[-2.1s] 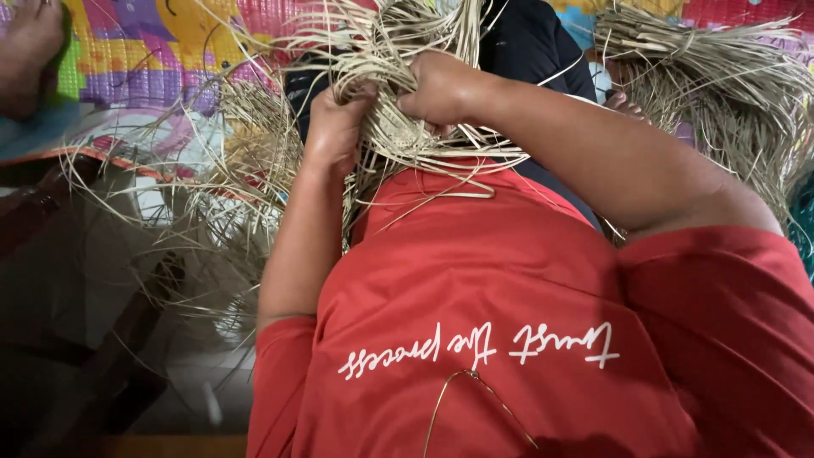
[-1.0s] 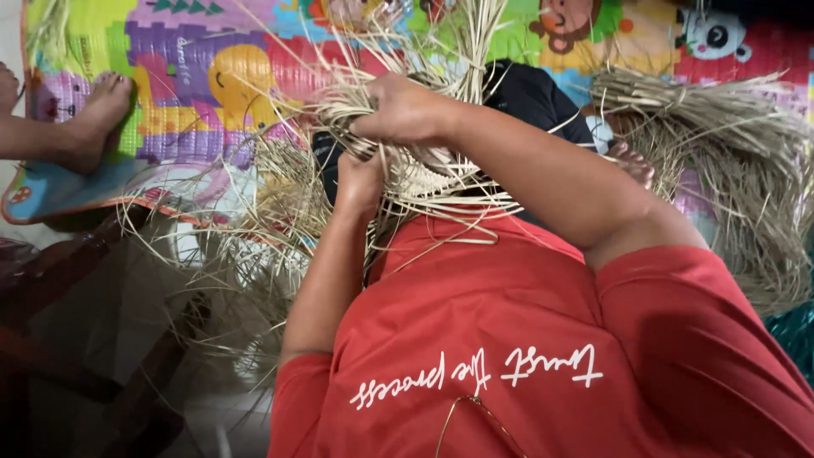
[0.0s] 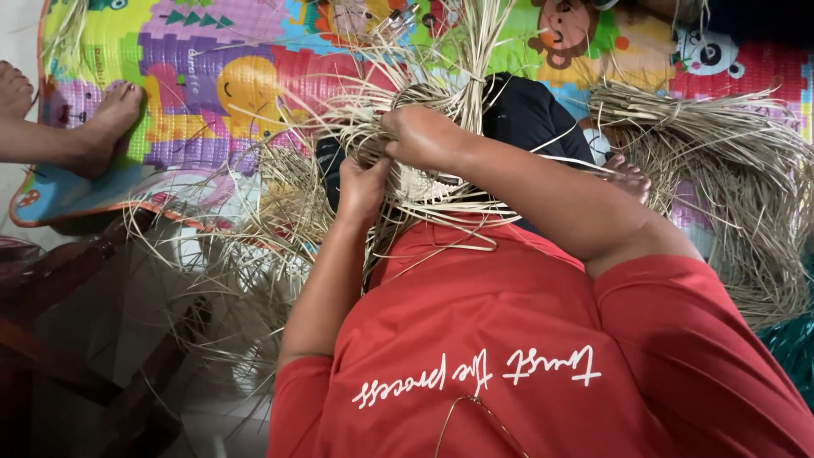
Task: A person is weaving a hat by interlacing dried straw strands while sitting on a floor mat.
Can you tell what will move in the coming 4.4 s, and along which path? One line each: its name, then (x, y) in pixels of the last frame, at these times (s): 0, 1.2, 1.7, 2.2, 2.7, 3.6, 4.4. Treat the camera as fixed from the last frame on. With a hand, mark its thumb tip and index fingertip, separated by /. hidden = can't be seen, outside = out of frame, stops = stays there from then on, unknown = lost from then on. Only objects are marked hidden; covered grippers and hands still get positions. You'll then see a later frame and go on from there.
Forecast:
partly woven straw hat: (427, 153) (416, 156) stops
right hand: (390, 152)/(395, 142) (414, 162)/(422, 163) (409, 158)/(410, 156) (407, 155)/(418, 157) (390, 144)/(391, 147) (387, 155)/(400, 146) (393, 161)/(398, 148)

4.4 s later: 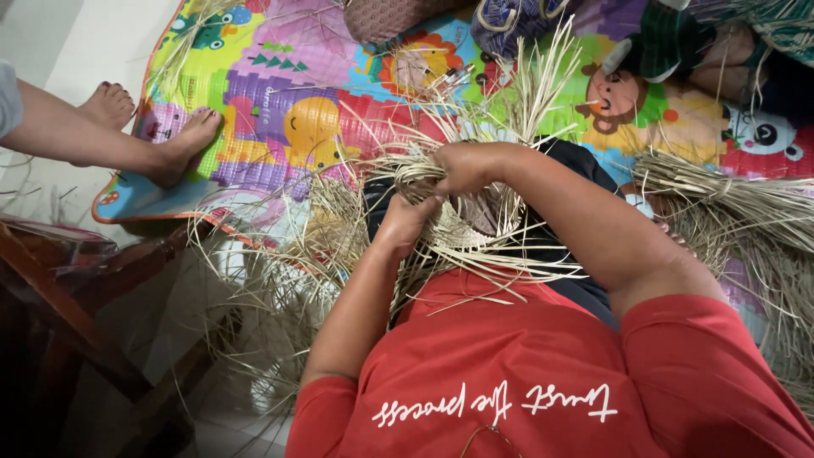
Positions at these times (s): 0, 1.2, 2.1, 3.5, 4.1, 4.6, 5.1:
left hand: (443, 197)/(439, 193) (440, 201)/(437, 196) (427, 189)/(425, 186) (432, 188)/(431, 190) (439, 197)/(434, 193) (434, 188)/(432, 191) (432, 191)/(432, 190)
right hand: (442, 201)/(446, 190) (491, 163)/(470, 146) (465, 246)/(459, 231) (456, 191)/(454, 182) (444, 177)/(430, 168) unknown

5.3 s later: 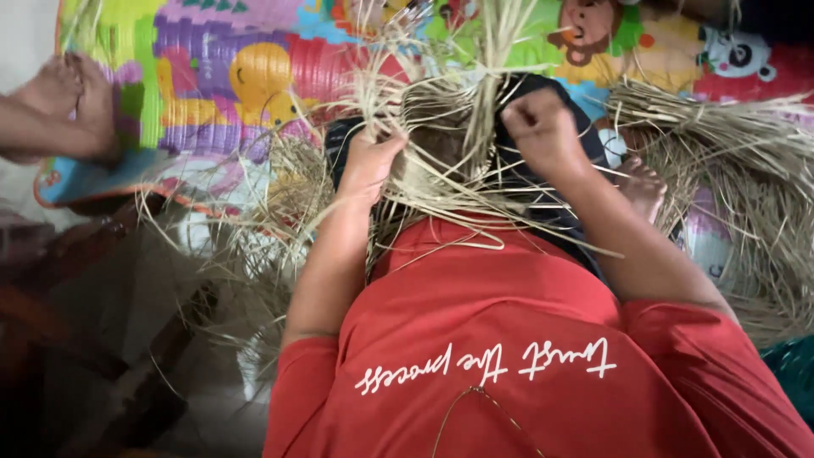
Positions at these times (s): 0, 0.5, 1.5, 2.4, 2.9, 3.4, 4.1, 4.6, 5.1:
left hand: (403, 140)/(402, 135) (405, 137)/(400, 138) (414, 143)/(408, 140) (423, 166)/(421, 165) (412, 169)/(411, 169) (413, 176)/(401, 167) (408, 166)/(405, 159) (409, 167)/(409, 169) (413, 167)/(409, 157)
right hand: (507, 115)/(508, 114) (472, 122)/(485, 126) (477, 119)/(478, 129) (478, 118)/(474, 110) (458, 157)/(451, 145) (425, 231)/(410, 229) (471, 236)/(472, 227) (501, 233)/(510, 230) (459, 208)/(441, 198)

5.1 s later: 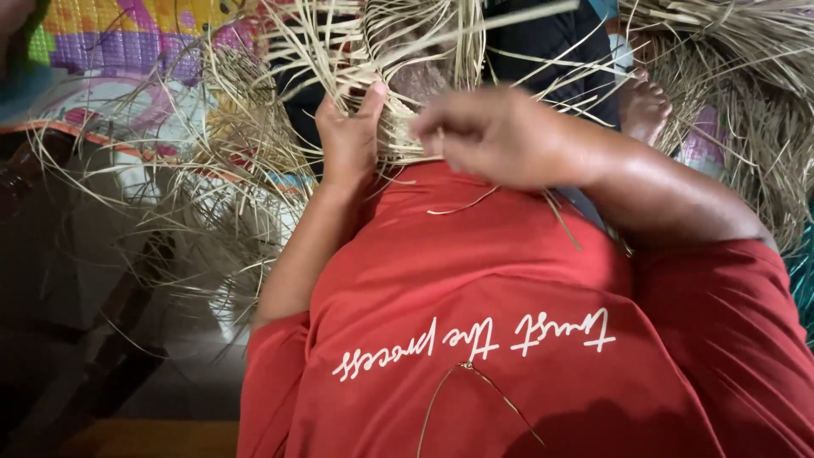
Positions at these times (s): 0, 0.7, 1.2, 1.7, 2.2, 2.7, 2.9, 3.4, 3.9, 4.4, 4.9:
partly woven straw hat: (417, 74) (417, 78) (410, 80) (420, 79) (418, 89) (414, 91) (414, 90) (416, 95) stops
left hand: (380, 87)/(375, 74) (381, 92)/(381, 85) (379, 89)/(348, 86) (368, 113)/(371, 118) (363, 149)/(375, 150) (372, 156)/(378, 157) (366, 154)/(374, 158) (371, 156)/(375, 155) (373, 154)/(377, 164) (373, 153)/(375, 162) (376, 157)/(382, 157)
right hand: (443, 147)/(420, 133) (379, 89)/(381, 82) (389, 74)/(371, 61) (366, 213)/(357, 211) (368, 230)/(362, 230) (369, 229)/(378, 228) (361, 232)/(366, 230) (357, 227)/(363, 226) (397, 121)/(410, 84) (374, 89)/(378, 85) (425, 107)/(428, 101)

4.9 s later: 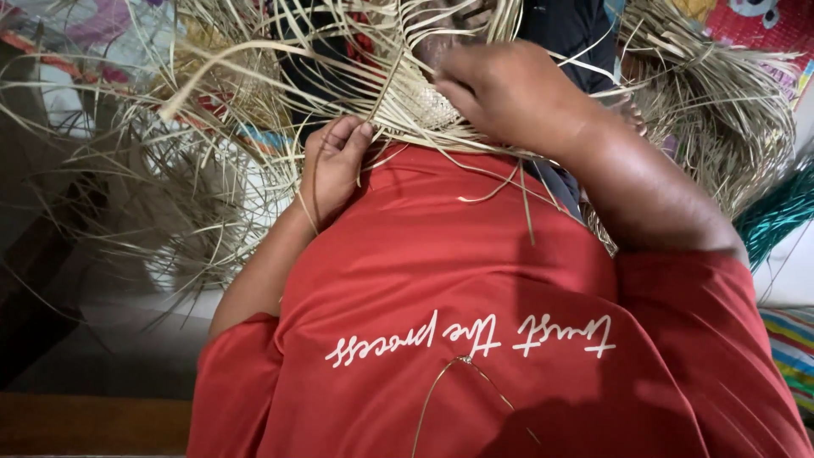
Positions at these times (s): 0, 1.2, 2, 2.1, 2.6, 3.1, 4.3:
partly woven straw hat: (439, 70) (434, 60) (452, 26) (456, 23) (458, 24) (449, 26) (428, 31)
left hand: (370, 130)/(376, 131) (375, 131)/(385, 136) (377, 128)/(392, 128) (379, 126)/(393, 125) (380, 126)/(390, 116) (388, 119)/(393, 122) (373, 116)/(383, 113)
right hand: (447, 85)/(450, 78) (415, 117)/(414, 100) (384, 142)/(383, 139) (397, 152)/(402, 149) (405, 145)/(416, 143) (405, 141)/(408, 128) (402, 136)/(411, 136)

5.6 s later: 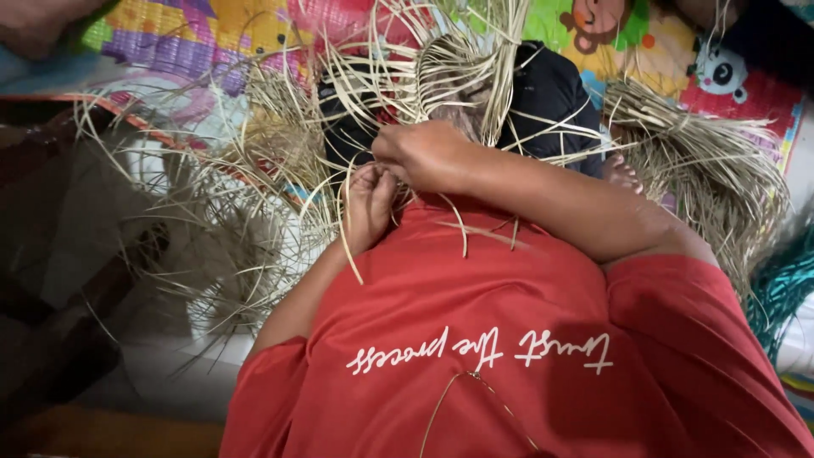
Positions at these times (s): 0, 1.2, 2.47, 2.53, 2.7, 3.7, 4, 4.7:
partly woven straw hat: (452, 99) (436, 111) (439, 110) (437, 110) (436, 111) (435, 108) stops
left hand: (394, 175)/(399, 182) (387, 169)/(389, 172) (385, 175)/(389, 174) (384, 170)/(389, 168) (387, 168)/(389, 173) (392, 166)/(390, 159) stops
right hand: (386, 168)/(388, 157) (392, 165)/(396, 164) (395, 175)/(391, 167) (402, 176)/(399, 167) (402, 178)/(393, 170) (387, 161)/(380, 164) (380, 163)/(365, 155) (406, 172)/(406, 163)

